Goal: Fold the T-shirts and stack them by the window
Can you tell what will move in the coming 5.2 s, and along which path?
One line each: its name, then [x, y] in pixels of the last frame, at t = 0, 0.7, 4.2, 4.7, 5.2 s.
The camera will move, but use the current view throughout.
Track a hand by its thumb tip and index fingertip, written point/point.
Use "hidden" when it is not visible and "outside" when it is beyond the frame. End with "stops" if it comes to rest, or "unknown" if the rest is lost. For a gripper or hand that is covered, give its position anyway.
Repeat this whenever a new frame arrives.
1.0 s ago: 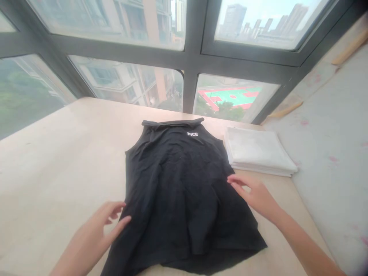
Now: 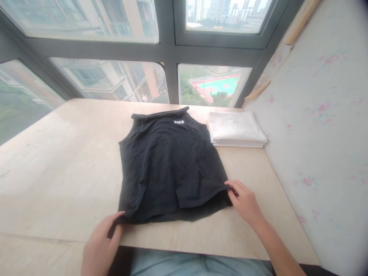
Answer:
black sleeveless T-shirt with NICE print: [171, 165] [174, 167] hidden [167, 156] [165, 161]
left hand: [120, 222]/[123, 213] [124, 225]/[128, 220] unknown
right hand: [231, 189]/[224, 185] [238, 194]/[228, 185] unknown

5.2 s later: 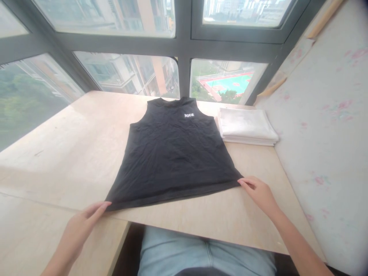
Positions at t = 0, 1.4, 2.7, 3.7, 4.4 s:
black sleeveless T-shirt with NICE print: [175, 152] [176, 153] [176, 154] [175, 160] [176, 164]
right hand: [241, 181]/[238, 182] [208, 196]/[201, 197] [209, 200]/[203, 205] [206, 167]/[205, 154] [199, 139]/[203, 130]

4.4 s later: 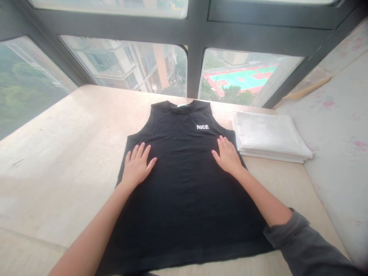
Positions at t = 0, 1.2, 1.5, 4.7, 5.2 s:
black sleeveless T-shirt with NICE print: [183, 180] [183, 173] [183, 174] [189, 174] [199, 170]
left hand: [156, 158]/[152, 146] [171, 122]/[168, 114] [178, 118]/[179, 114] [184, 216]/[185, 197] unknown
right hand: [211, 150]/[215, 138] [190, 122]/[189, 116] [182, 118]/[180, 116] [162, 121]/[164, 112] [162, 101]/[164, 104]

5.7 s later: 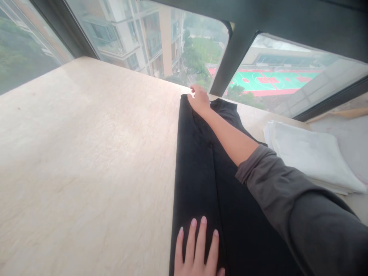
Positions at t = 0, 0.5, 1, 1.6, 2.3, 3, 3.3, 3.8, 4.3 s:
black sleeveless T-shirt with NICE print: [217, 184] [223, 205] [223, 205] [226, 210] [218, 203] [214, 203] [210, 210] [206, 200] [208, 201]
left hand: [224, 260]/[217, 231] outside/[235, 262] outside/[223, 269] outside outside/[281, 272] outside outside outside outside
right hand: [190, 94]/[189, 89] [217, 156]/[208, 148] [297, 243]/[296, 221] outside [260, 148]/[256, 144] [261, 149]/[257, 145] [235, 140]/[231, 140] [216, 144]/[215, 143] [218, 155]/[214, 149]

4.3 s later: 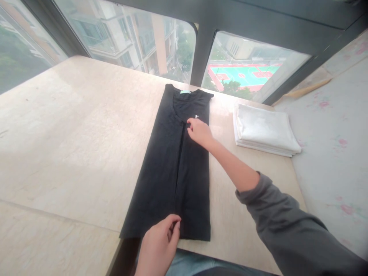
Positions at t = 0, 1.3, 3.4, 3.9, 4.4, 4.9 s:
left hand: [178, 224]/[181, 224] [180, 196]/[183, 184] unknown
right hand: [189, 131]/[187, 127] [209, 137]/[209, 137] [202, 96]/[202, 95] [204, 94]/[205, 95] [194, 129]/[198, 119] [197, 178]/[193, 163]

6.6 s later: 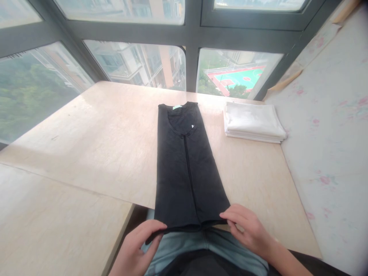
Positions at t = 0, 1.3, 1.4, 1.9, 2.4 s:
black sleeveless T-shirt with NICE print: [186, 163] [183, 141] [183, 141] [184, 141] [188, 154]
left hand: [159, 232]/[165, 228] [163, 141]/[164, 132] [168, 148]/[170, 139] [180, 145]/[176, 134] [180, 161]/[176, 148]
right hand: [232, 219]/[219, 215] [206, 134]/[202, 129] [204, 140]/[198, 136] [195, 140]/[194, 132] [201, 155]/[198, 145]

